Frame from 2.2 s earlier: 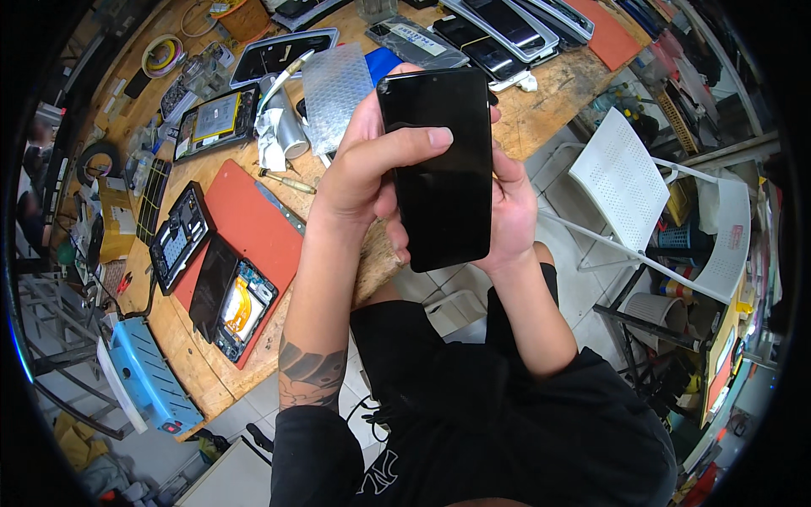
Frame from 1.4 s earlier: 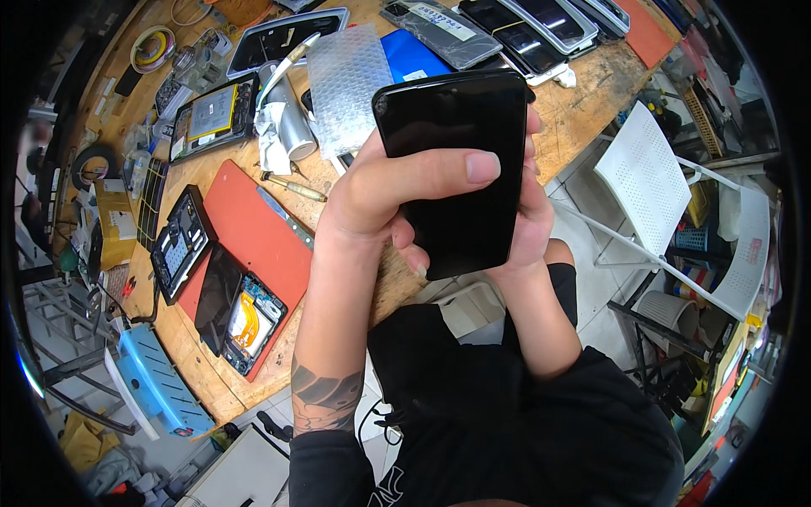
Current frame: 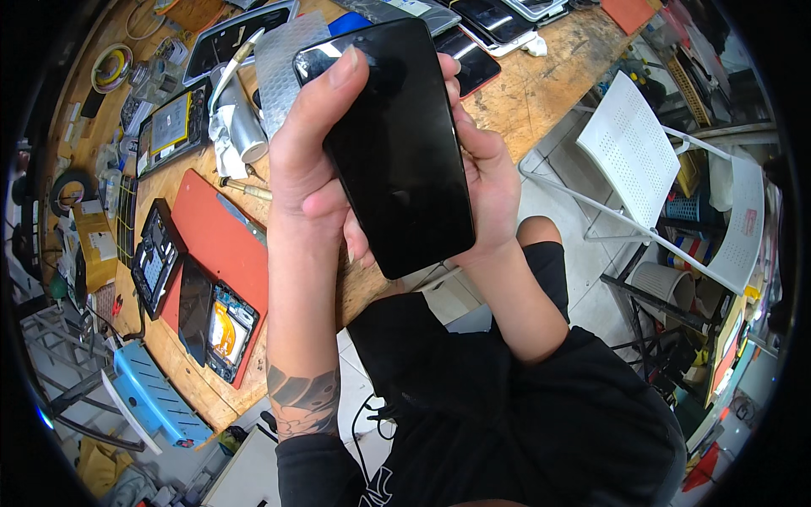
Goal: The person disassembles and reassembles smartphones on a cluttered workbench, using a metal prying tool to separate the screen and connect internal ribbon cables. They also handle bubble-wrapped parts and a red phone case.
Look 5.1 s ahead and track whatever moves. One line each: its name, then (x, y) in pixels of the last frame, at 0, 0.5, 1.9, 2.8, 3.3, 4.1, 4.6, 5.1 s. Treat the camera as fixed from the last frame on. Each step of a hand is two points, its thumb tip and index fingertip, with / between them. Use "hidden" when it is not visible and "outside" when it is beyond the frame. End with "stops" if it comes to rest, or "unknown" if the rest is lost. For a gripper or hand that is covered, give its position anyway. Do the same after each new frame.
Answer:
black smartphone with cracked corner: (393, 150) (385, 154) (313, 154) (335, 152) (334, 153) (338, 151) (351, 136) (356, 116)
left hand: (324, 56)/(428, 61) (379, 92)/(422, 65) (263, 116)/(323, 63) (300, 99)/(338, 60) (299, 116)/(339, 54) (308, 119)/(341, 52) (323, 98)/(370, 50) (321, 69)/(361, 32)
right hand: (467, 117)/(405, 73) (450, 112)/(345, 124) (349, 110)/(274, 129) (375, 100)/(321, 84) (375, 99)/(306, 98) (399, 86)/(311, 103) (422, 74)/(323, 109) (488, 132)/(498, 83)

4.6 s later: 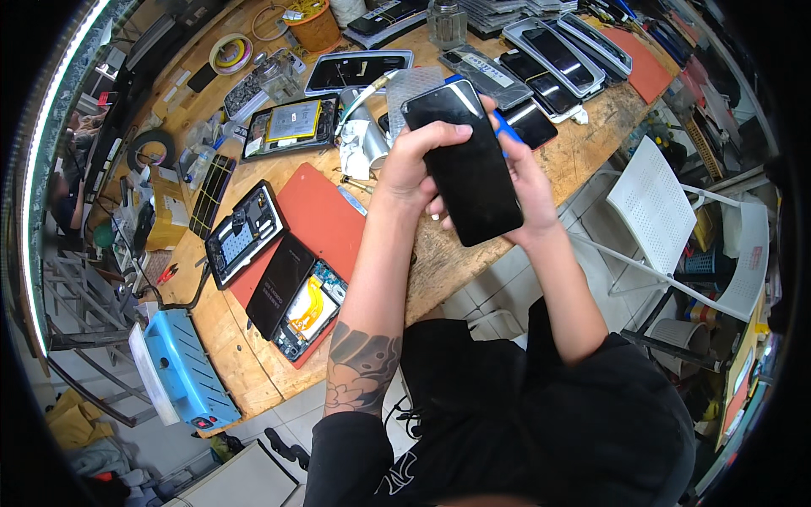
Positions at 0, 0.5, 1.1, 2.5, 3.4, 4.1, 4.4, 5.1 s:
black smartphone with cracked corner: (465, 162) (463, 151) (462, 149) (442, 133) (446, 135) stops
red iPhone: (528, 123) (528, 123) (617, 136) (632, 182) (650, 222) (639, 214) (638, 212) (603, 161)
left hand: (460, 131)/(483, 108) (448, 112)/(471, 92) (450, 107)/(464, 91) (422, 94)/(405, 90) (427, 104)/(406, 99) stops
right hand: (513, 129)/(446, 140) (545, 178)/(553, 142) (644, 162)/(639, 142) (676, 171)/(653, 155) (684, 187)/(603, 129) (677, 179)/(611, 125) (682, 177)/(613, 125) (591, 106)/(569, 92)

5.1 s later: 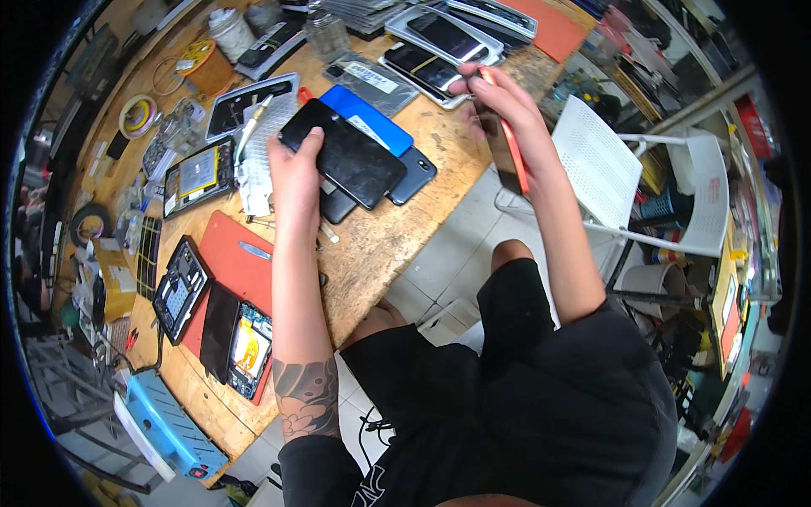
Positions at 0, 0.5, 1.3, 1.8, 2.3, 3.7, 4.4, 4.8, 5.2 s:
black smartphone with cracked corner: (345, 152) (337, 145) (344, 150) (342, 150) (314, 159) (268, 162) (203, 195) (228, 177) (238, 175)
red iPhone: (502, 137) (384, 59) (390, 54) (390, 60) (369, 91) (377, 76) stops
bright blue smartphone: (367, 122) (367, 122) (367, 122) (367, 122) (367, 122) (299, 142) (214, 175) (244, 151) (265, 141)
dark grey smartphone with long white label: (335, 203) (335, 203) (335, 203) (335, 203) (335, 203) hidden (356, 217) (376, 232) (391, 159)
left hand: (316, 129)/(303, 125) (321, 132)/(303, 129) (318, 131)/(303, 126) (321, 130)/(304, 126) (277, 124)/(287, 116) (213, 138)/(239, 125) (173, 173)/(187, 161) (190, 160)/(209, 149) (209, 140)/(223, 134)
right hand: (479, 82)/(458, 73) (342, 38)/(340, 28) (356, 18)/(347, 32) (351, 24)/(347, 33) (328, 78)/(343, 53) (326, 193)/(334, 164) (384, 278)/(398, 238) (447, 246)/(409, 221) (456, 178)/(417, 155)

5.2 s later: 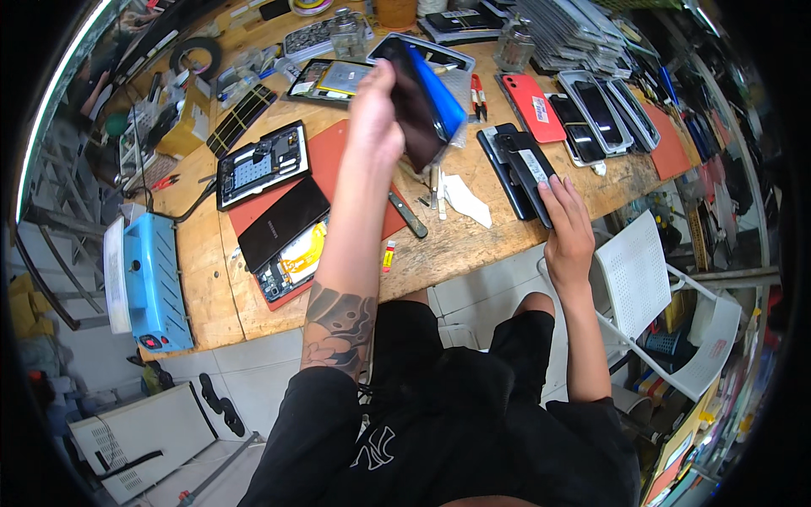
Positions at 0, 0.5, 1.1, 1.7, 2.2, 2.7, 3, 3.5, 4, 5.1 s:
black smartphone with cracked corner: (412, 104) (522, 146) (521, 130) (520, 111) stops
bright blue smartphone: (438, 95) hidden hidden hidden (487, 109) stops
dark grey smartphone with long white label: (530, 175) (522, 163) (513, 150) stops
white-handled brush: (429, 75) (429, 75) (396, 84) (398, 80) hidden hidden hidden hidden hidden hidden
wooden-handled brush: (433, 184) (433, 184) (433, 184) (418, 162) hidden hidden hidden hidden hidden hidden
flat bubble wrap sleeve: (457, 91) (457, 91) (457, 91) (457, 91) (457, 91) (457, 91) (457, 91) (445, 72) (418, 65) (418, 65)
small white wipe: (466, 200) (466, 200) (466, 200) (466, 200) (466, 200) (466, 200) (466, 200) (488, 180) (495, 197) hidden
crumpled white tissue: (396, 127) (396, 127) (396, 127) (396, 127) (396, 127) (396, 127) (396, 127) (396, 127) (403, 129) (174, 98)
thin white strip: (441, 196) (441, 196) (441, 196) (441, 196) (441, 196) (441, 196) (441, 196) (466, 100) (481, 177) hidden
left hand: (383, 60)/(396, 64) (509, 105)/(485, 92) (526, 92)/(505, 75) (429, 184)/(418, 173) outside unknown
right hand: (556, 219)/(543, 184) (515, 205)/(556, 164) (426, 66)/(395, 60) (418, 66)/(413, 57) unknown

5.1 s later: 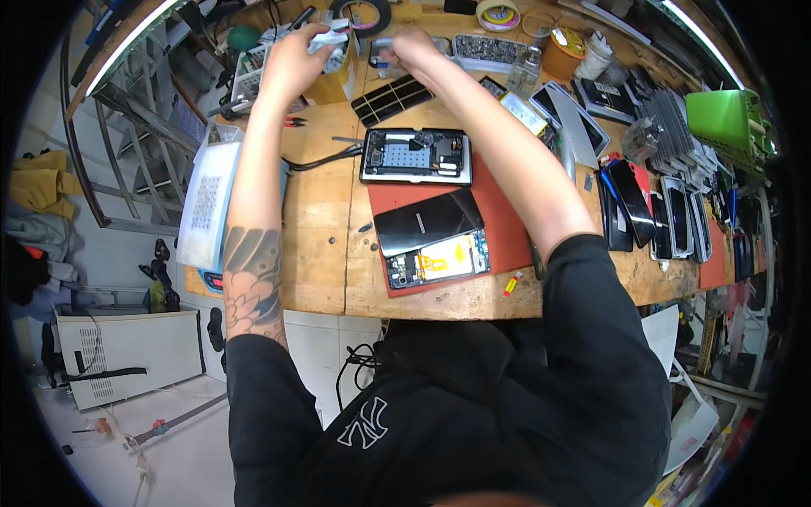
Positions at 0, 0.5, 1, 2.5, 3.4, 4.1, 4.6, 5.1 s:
left hand: (331, 49)/(326, 30) (329, 139)/(329, 127) (339, 145)/(340, 141) (362, 113)/(371, 99) (582, 364)/(577, 358) (622, 432)/(616, 424) unknown
right hand: (389, 49)/(382, 39) (385, 44)/(393, 49) (402, 54)/(407, 50) (632, 257)/(631, 252) outside unknown

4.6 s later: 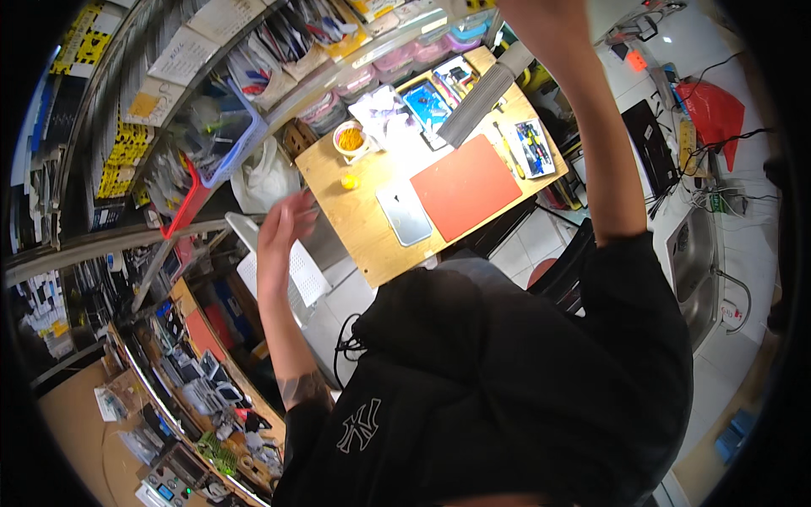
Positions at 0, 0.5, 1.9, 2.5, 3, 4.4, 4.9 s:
stack of bubble-wrapped parts: hidden (337, 221) (452, 222) (399, 245) (390, 247) (394, 230) (397, 238)
bubble-wrapped phone screen with copper cable: hidden hidden (474, 232) (408, 244) (401, 248) (440, 210) (466, 184)
left hand: (287, 209)/(299, 192) (285, 218)/(300, 189) (431, 228)/(421, 197) (378, 248)/(374, 218) (366, 261)/(366, 212) (375, 237)/(375, 205) (359, 256)/(369, 221)
right hand: outside (389, 229)/(388, 173) (485, 217)/(470, 189) (423, 214)/(412, 198) (407, 223)/(404, 197) (447, 169)/(436, 170) (466, 145)/(401, 187)

